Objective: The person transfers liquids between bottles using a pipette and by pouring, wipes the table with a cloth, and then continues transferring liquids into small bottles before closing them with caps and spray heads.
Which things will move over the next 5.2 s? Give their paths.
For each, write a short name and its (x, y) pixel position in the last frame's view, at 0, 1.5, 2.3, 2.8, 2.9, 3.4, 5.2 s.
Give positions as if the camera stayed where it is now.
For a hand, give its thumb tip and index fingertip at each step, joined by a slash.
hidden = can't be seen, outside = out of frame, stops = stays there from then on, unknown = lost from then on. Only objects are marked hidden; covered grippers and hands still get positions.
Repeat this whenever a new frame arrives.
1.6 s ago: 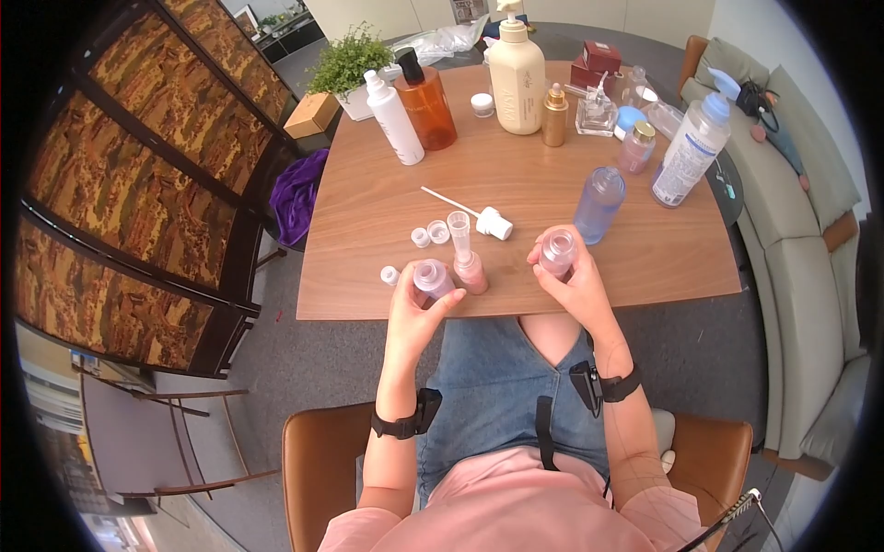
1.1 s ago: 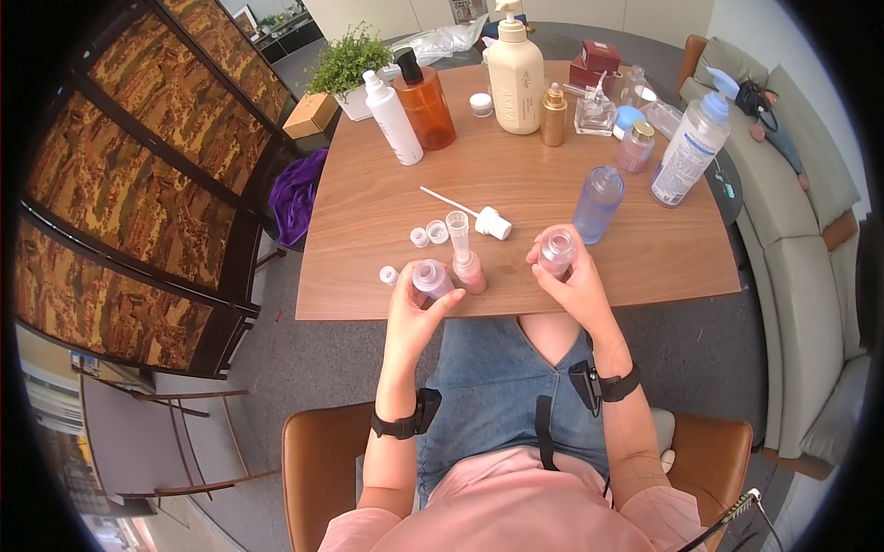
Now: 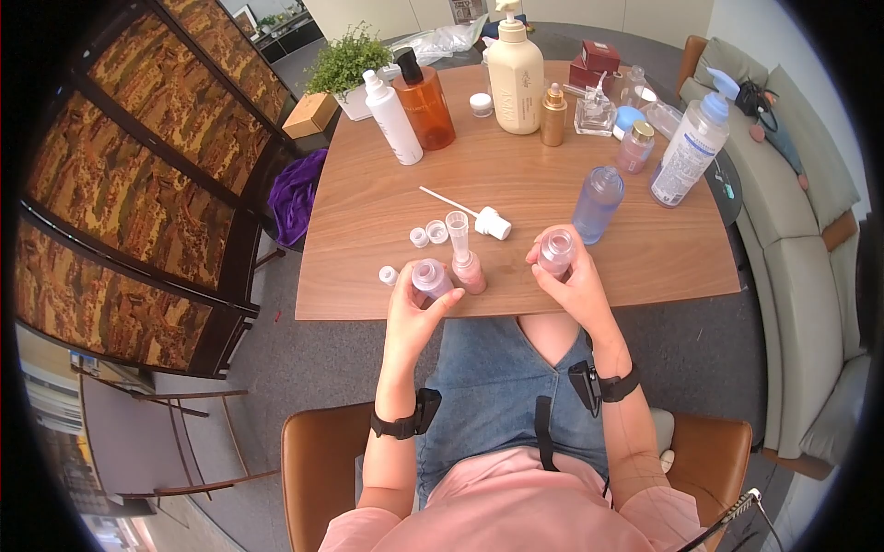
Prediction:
small frosted purple bottle: (431, 279) (462, 302) (524, 263) stops
clear plastic pipette: (460, 240) (460, 240) (460, 240) (460, 240) (460, 240) (444, 237) (420, 241)
left hand: (459, 291)/(440, 268) (495, 321)/(462, 280) (536, 283)/(521, 249) (491, 323)/(473, 281) (460, 295)/(438, 261) (455, 229)/(442, 213) (434, 234)/(423, 222)
right hand: (533, 268)/(541, 244) (530, 266)/(541, 240) (539, 254)/(555, 229) stops

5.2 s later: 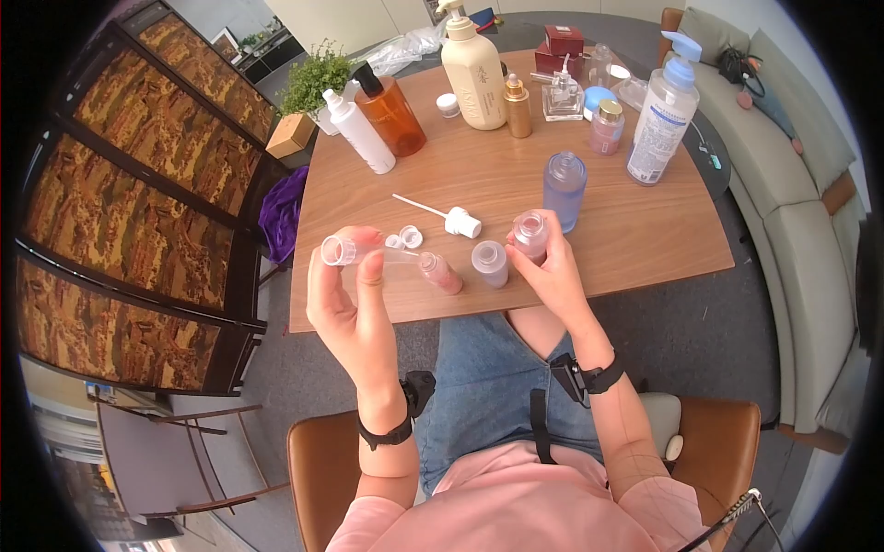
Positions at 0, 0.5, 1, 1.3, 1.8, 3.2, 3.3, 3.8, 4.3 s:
clear plastic pipette: (366, 253) (366, 253) (367, 253) (369, 253) (372, 250) (379, 254) (380, 254) (384, 257) (393, 255)
left hand: (374, 245)/(368, 235) (376, 245)/(368, 235) (374, 246)/(366, 237) (375, 245)/(368, 236) (380, 245)/(374, 236) (392, 247)/(381, 243) (393, 247)/(382, 245) (400, 249)/(385, 246) (405, 249)/(391, 245)

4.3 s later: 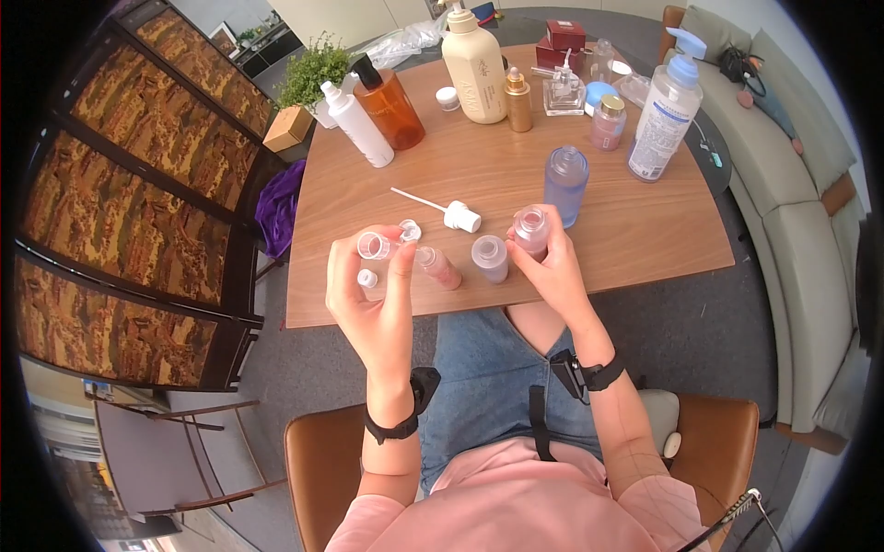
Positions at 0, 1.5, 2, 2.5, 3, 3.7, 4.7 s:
clear plastic pipette: (392, 250) (400, 252) (401, 251) (401, 252) (387, 250) (357, 270) (341, 286)
left hand: (405, 243)/(390, 239) (412, 244)/(399, 240) (415, 242)/(402, 238) (413, 242)/(400, 239) (394, 241)/(373, 222) (355, 267)/(308, 255) (330, 290)/(284, 279)

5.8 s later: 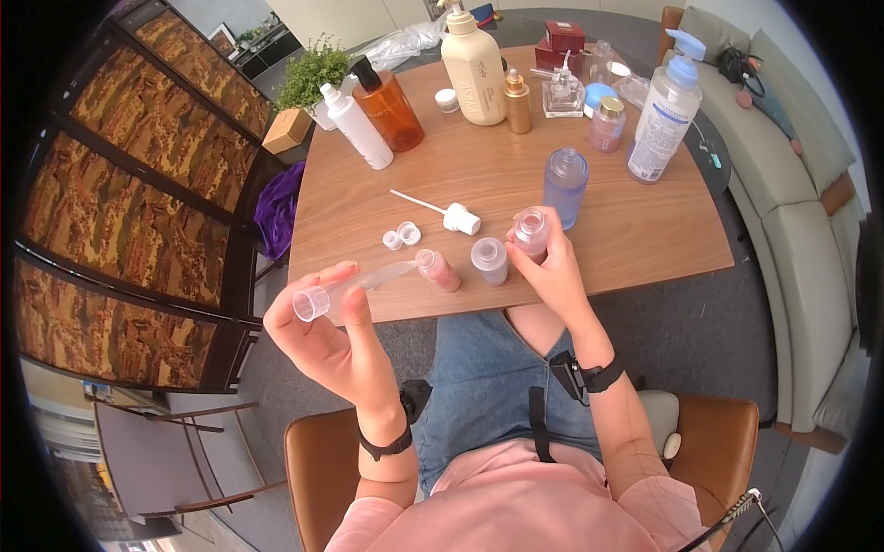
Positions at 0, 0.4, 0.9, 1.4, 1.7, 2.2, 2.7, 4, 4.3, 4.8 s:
small frosted purple bottle: (490, 261) (490, 261) (490, 261) (490, 261) (490, 261) (490, 261) (490, 261) (490, 261) (490, 261) (493, 241)
clear pink-tinted bottle: (532, 233) (532, 233) (532, 233) (533, 234) (535, 234) (537, 236) (536, 234) (590, 260) (593, 261) (584, 253)
clear plastic pipette: (356, 286) (351, 295) (311, 306) (317, 273) (332, 269) (341, 261) (346, 264) (384, 291) (393, 277) (419, 230)
left hand: (350, 283)/(302, 284) (346, 301)/(301, 294) (275, 342)/(263, 337) (306, 300)/(301, 318) (333, 289)/(328, 309) (342, 285)/(325, 273) (343, 295)/(328, 281) (359, 317)/(333, 307) (370, 304)/(339, 284) (437, 260)/(383, 197)
right hand: (507, 246)/(521, 218) (507, 246)/(521, 218) (506, 246)/(522, 218) (507, 246)/(521, 222) (509, 246)/(520, 223) (509, 249)/(521, 222) (511, 249)/(521, 216) (553, 274)/(571, 227) (558, 272)/(576, 228) (551, 263)/(563, 216)

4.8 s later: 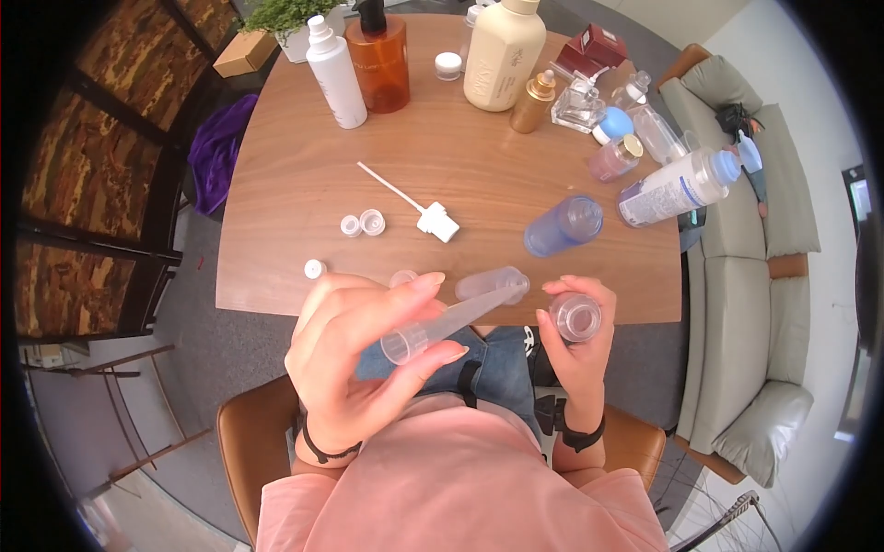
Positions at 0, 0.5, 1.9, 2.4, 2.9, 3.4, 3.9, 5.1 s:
small frosted purple bottle: (492, 287) (458, 245) (483, 234) (485, 241) (489, 235) (490, 230) stops
clear pink-tinted bottle: (576, 317) (512, 281) (517, 252) (517, 272) (521, 265) (521, 260) (519, 254) (521, 299)
clear plastic pipette: (450, 320) (464, 269) (251, 250) (255, 209) (208, 228) (166, 208) (176, 172) hidden
slim pink bottle: (403, 279) hidden (390, 272) (374, 247) (321, 221) (275, 161) (266, 124) (260, 122)
purple cloth: (218, 149) (218, 149) (218, 149) (218, 149) (218, 149) (218, 149) (218, 149) (182, 228)
left hand: (456, 345)/(416, 275) (447, 303)/(431, 298) (356, 277)/(363, 241) (365, 255)/(371, 230) (324, 223)/(321, 203) (256, 149)/(253, 137) (255, 108)/(253, 98) (169, 239)/(160, 219)
right hand: (538, 311)/(568, 275) (491, 282)/(509, 248) (476, 250)/(506, 229) (475, 260)/(508, 247) (480, 254)/(514, 239) (480, 247)/(515, 235) (481, 242)/(516, 231) (486, 276)/(520, 269)

